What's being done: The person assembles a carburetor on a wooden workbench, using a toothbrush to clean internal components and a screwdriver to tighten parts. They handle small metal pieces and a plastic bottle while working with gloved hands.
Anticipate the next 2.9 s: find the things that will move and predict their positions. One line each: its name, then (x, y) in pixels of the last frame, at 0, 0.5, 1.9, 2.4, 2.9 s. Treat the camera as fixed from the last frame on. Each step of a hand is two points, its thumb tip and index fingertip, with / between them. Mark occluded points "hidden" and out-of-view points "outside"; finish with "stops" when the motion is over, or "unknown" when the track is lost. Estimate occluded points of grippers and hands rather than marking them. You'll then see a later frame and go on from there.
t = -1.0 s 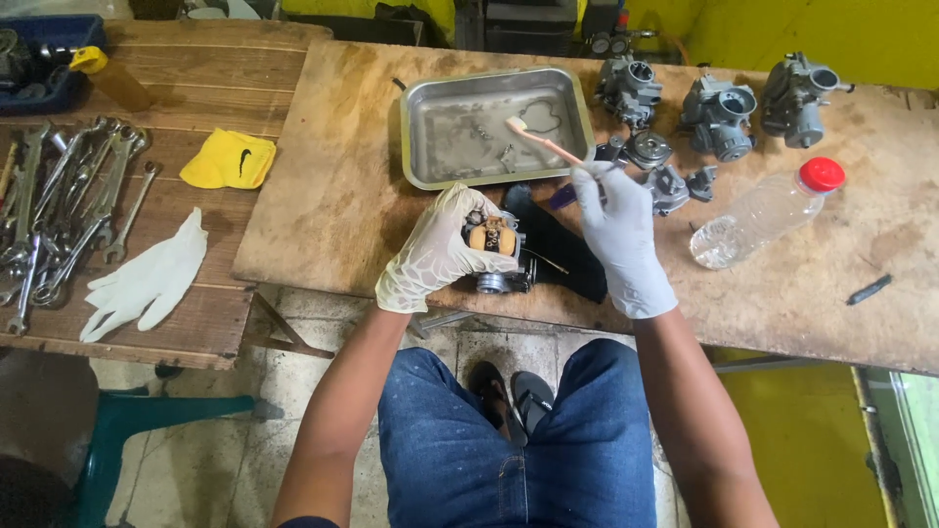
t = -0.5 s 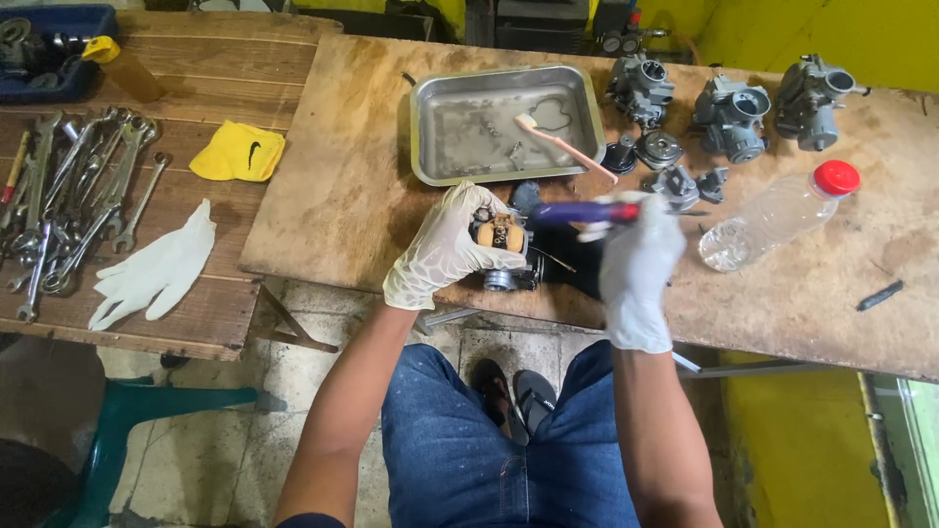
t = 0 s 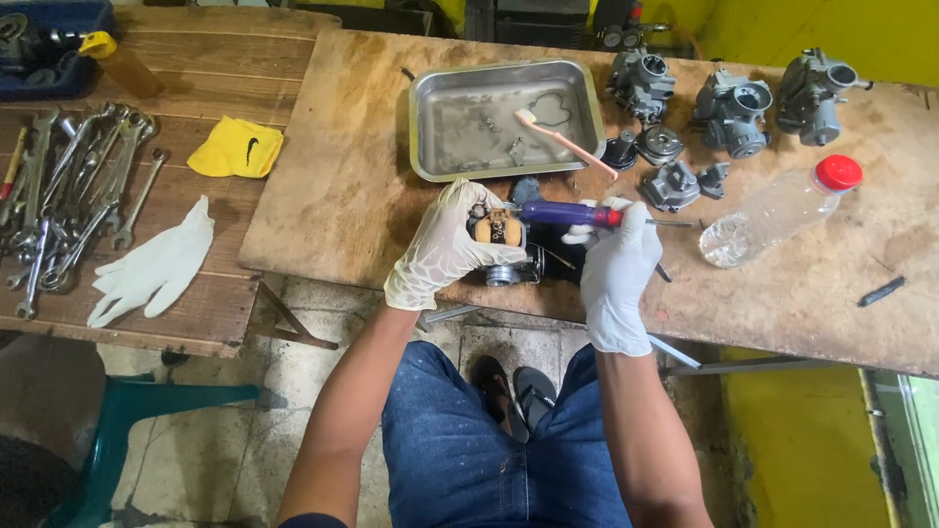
left hand: (520, 255)/(500, 208) (518, 255)/(499, 211) (524, 259)/(502, 199) (523, 289)/(505, 178) (517, 294)/(510, 197)
right hand: (634, 201)/(611, 205) (628, 192)/(608, 202) (618, 196)/(597, 200) (584, 236)/(575, 221) (611, 249)/(576, 220)

